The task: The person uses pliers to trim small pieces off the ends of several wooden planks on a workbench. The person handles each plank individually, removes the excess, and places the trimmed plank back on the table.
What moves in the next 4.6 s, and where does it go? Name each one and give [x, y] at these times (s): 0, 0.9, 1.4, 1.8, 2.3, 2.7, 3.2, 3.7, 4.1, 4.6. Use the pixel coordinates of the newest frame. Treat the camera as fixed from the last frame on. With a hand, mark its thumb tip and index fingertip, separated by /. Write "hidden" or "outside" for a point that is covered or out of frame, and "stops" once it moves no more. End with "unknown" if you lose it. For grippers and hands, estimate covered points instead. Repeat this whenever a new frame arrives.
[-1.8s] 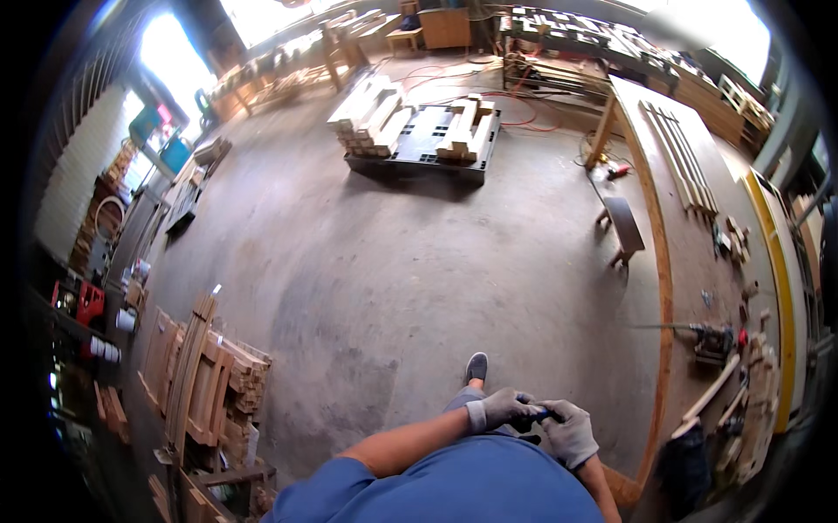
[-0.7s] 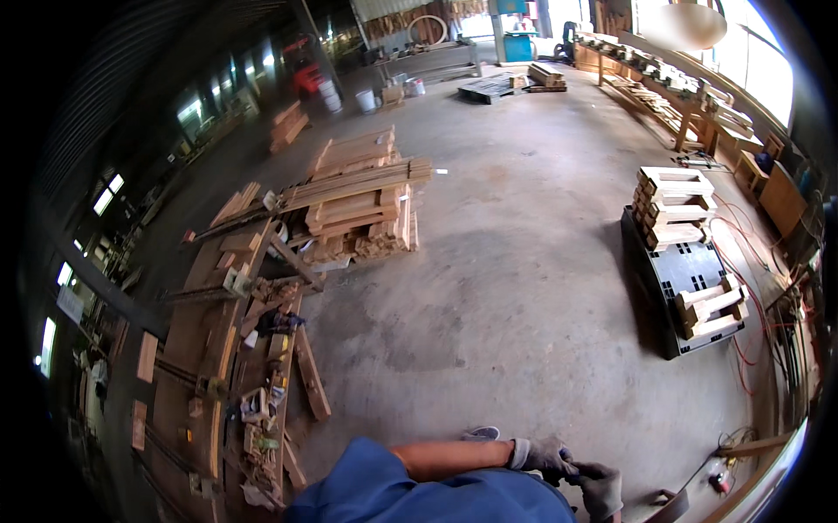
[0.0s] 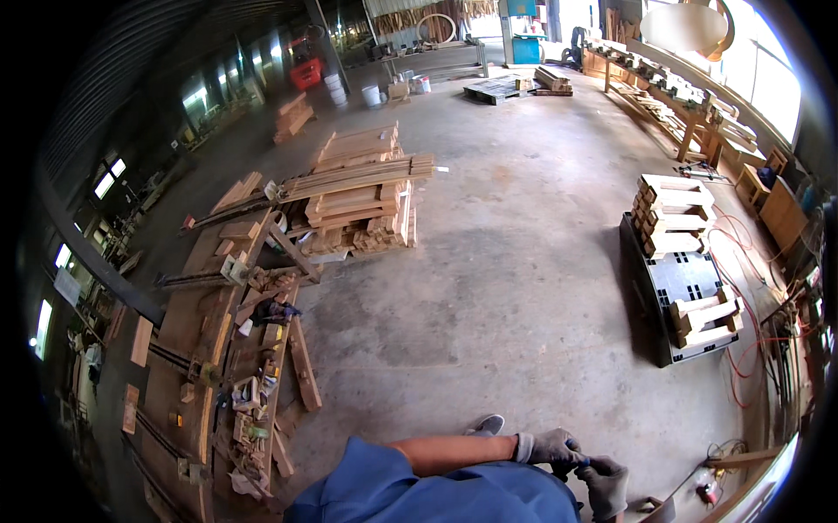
left hand: [586, 460]/[573, 467] [593, 438]/[577, 443] [576, 366]/[569, 408] [567, 360]/[586, 409] [577, 410]/[597, 407] [581, 414]/[595, 410] [572, 426]/[575, 426] [580, 431]/[587, 428] [572, 433]/[575, 432] [576, 428]/[590, 426]
right hand: [583, 469]/[584, 460] [597, 435]/[594, 428] [599, 414]/[601, 406] [594, 414]/[595, 406] [601, 420]/[607, 410] [596, 422]/[605, 408] [586, 432]/[591, 425] [596, 436]/[602, 426] [589, 435]/[592, 433] [609, 433]/[604, 431]

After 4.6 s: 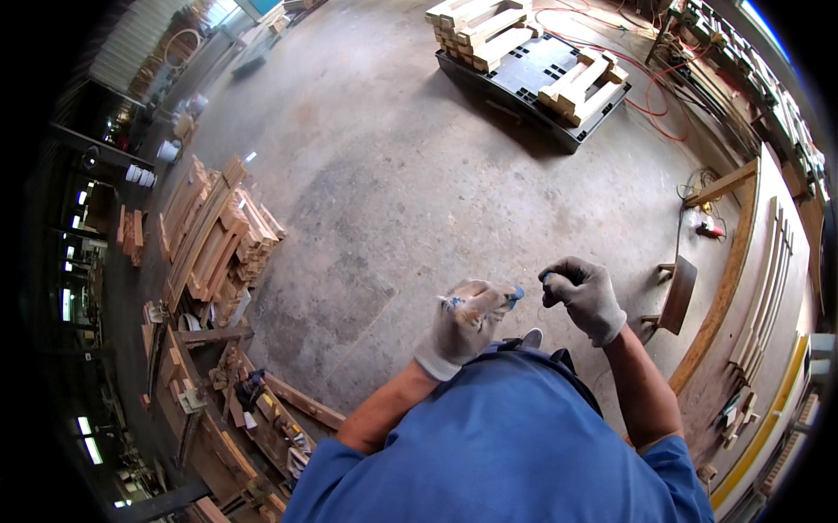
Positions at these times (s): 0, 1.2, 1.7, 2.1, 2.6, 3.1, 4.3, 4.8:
blue-handled pliers: [728, 414] [728, 414] [728, 414] [728, 414] [728, 414] [728, 414] [721, 413] [777, 323]
left hand: [502, 305]/[514, 294] [493, 303]/[492, 304] [522, 279]/[526, 269] [620, 261]/[620, 251] [658, 230]/[664, 232] [702, 219]/[700, 223] [739, 316]/[735, 316] [750, 316]/[749, 333]
right hand: [546, 279]/[541, 280] [503, 293]/[504, 288] [624, 311]/[624, 313] [621, 292]/[625, 297] [653, 294]/[651, 300] [681, 281]/[675, 290] [701, 408]/[695, 411] [751, 318]/[744, 320]

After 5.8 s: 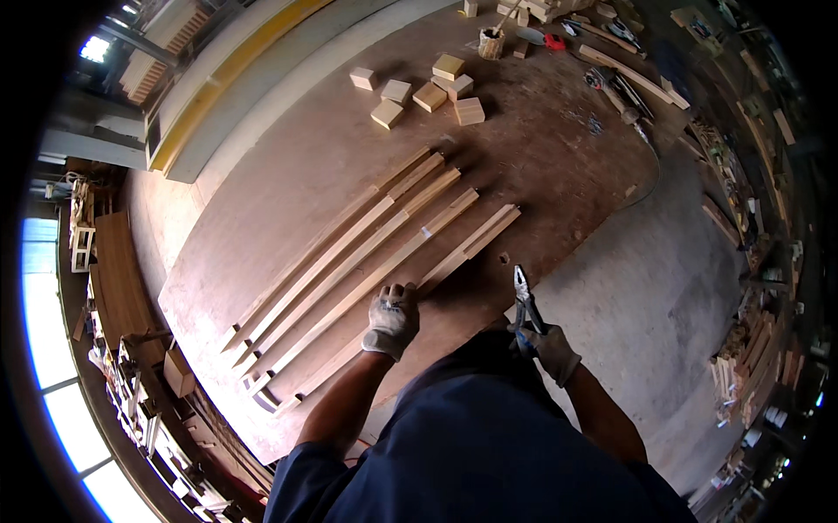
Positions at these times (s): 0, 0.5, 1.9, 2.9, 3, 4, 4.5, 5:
blue-handled pliers: [526, 301] [510, 294] [502, 270] [506, 277] [506, 280] [545, 305] [550, 289] [549, 286]
long wooden plank with white tag: [407, 298] [431, 290] [442, 281] [440, 288] [439, 291] [402, 347] stops
left hand: [412, 302]/[414, 291] [445, 288]/[448, 262] [463, 280]/[453, 252] [458, 288]/[451, 265] [454, 291]/[447, 269] [430, 351]/[434, 339] [420, 347]/[423, 327] [419, 348]/[422, 329]
right hand: [518, 331]/[511, 329] [506, 320]/[493, 320] [495, 285]/[478, 288] [507, 297]/[489, 306] [509, 304]/[494, 313] [547, 326]/[548, 329] [547, 310]/[550, 313] [554, 306]/[560, 296]

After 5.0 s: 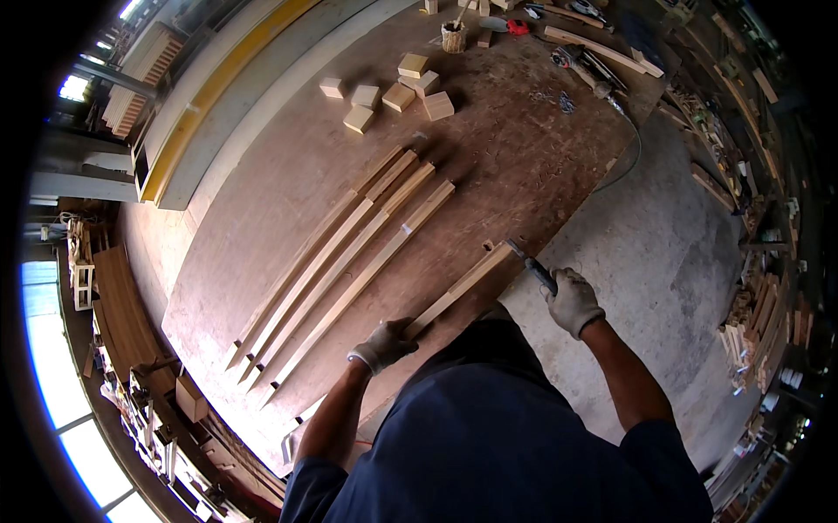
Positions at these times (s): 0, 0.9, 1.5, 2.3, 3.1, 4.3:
blue-handled pliers: [536, 268] [545, 275] [523, 268] [551, 261] [528, 300] [500, 294]
long wooden plank with white tag: [397, 340] [404, 338] [371, 340] [299, 320] [399, 338] [421, 311]
left hand: [416, 345]/[417, 326] [418, 343]/[416, 323] [388, 346]/[370, 351] [200, 329]/[226, 315] [399, 343]/[394, 345] [439, 307]/[439, 295]
right hand: [546, 289]/[551, 278] [547, 298]/[556, 297] [518, 289]/[505, 296] [550, 273]/[543, 283] [528, 324]/[528, 326] [504, 316]/[512, 312]

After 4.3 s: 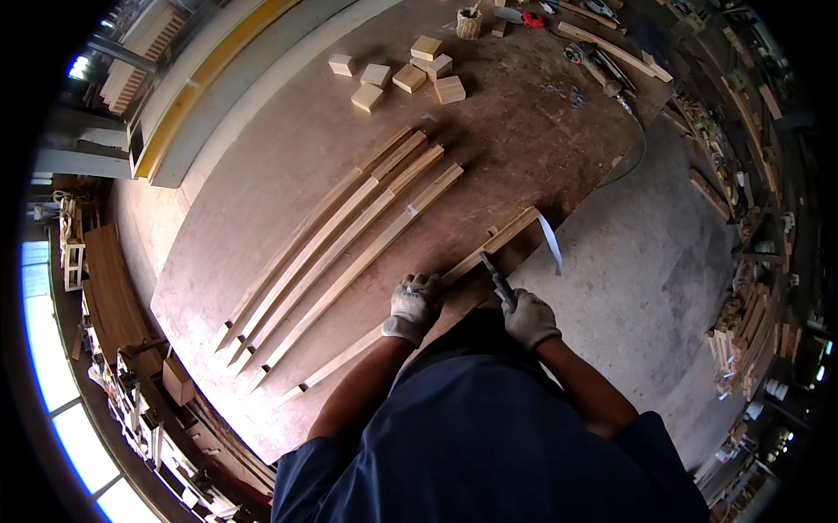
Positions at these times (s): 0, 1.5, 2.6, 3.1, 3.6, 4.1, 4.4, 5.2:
blue-handled pliers: [500, 282] [510, 283] [509, 276] [496, 281] [497, 249] [497, 244] [496, 241] [508, 252]
long wooden plank with white tag: [420, 295] [421, 299] [420, 293] [423, 290] [428, 265] [431, 259] [431, 261] [430, 268]
left hand: [439, 292]/[439, 280] [439, 294]/[439, 279] [437, 291]/[437, 276] [441, 287]/[443, 269] [443, 259]/[446, 224] [449, 261]/[445, 219] [447, 256]/[438, 221] [442, 270]/[434, 254]
right hand: [504, 305]/[512, 301] [519, 292]/[516, 312] [518, 291]/[526, 289] [499, 303]/[490, 312] [496, 268]/[469, 274] [494, 259]/[473, 266] [491, 261]/[475, 261] [511, 284]/[503, 294]

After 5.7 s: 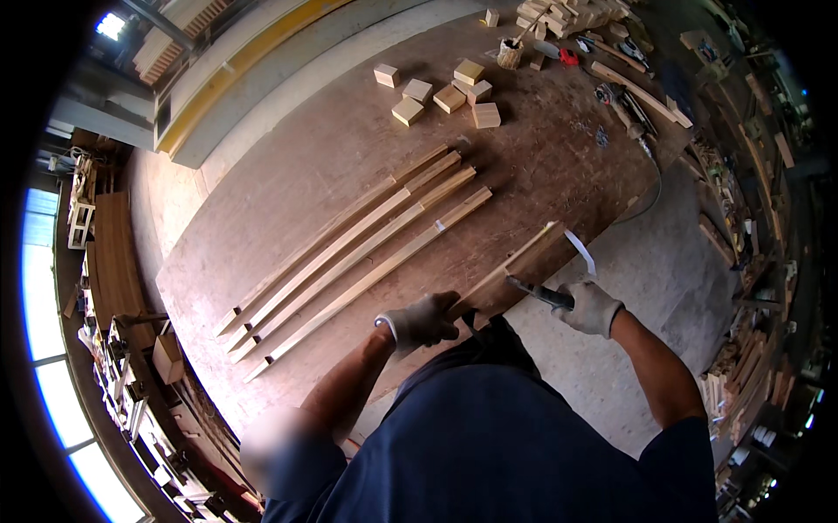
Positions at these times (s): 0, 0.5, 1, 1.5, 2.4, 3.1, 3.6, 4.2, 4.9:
blue-handled pliers: [542, 294] [542, 298] [544, 275] [548, 276] [554, 283] [547, 276] [558, 282] [556, 257] [540, 299]
long wooden plank with white tag: [439, 319] [425, 319] [405, 327] [406, 328] [408, 330] [405, 322] [426, 296] [408, 314] [405, 307]
left hand: [454, 329]/[462, 310] [441, 327]/[443, 315] [420, 330]/[421, 317] [424, 325]/[419, 322] [426, 327]/[422, 321] [417, 321]/[413, 320] [443, 295]/[444, 286] [395, 334]/[401, 318] [393, 323]/[391, 313]
right hand: [557, 310]/[564, 304] [544, 310]/[550, 307] [544, 300]/[547, 301] [552, 297]/[559, 291] [557, 307]/[564, 306] [555, 306]/[532, 307] [554, 300]/[538, 301] [551, 267]/[541, 268] [535, 318]/[541, 326]

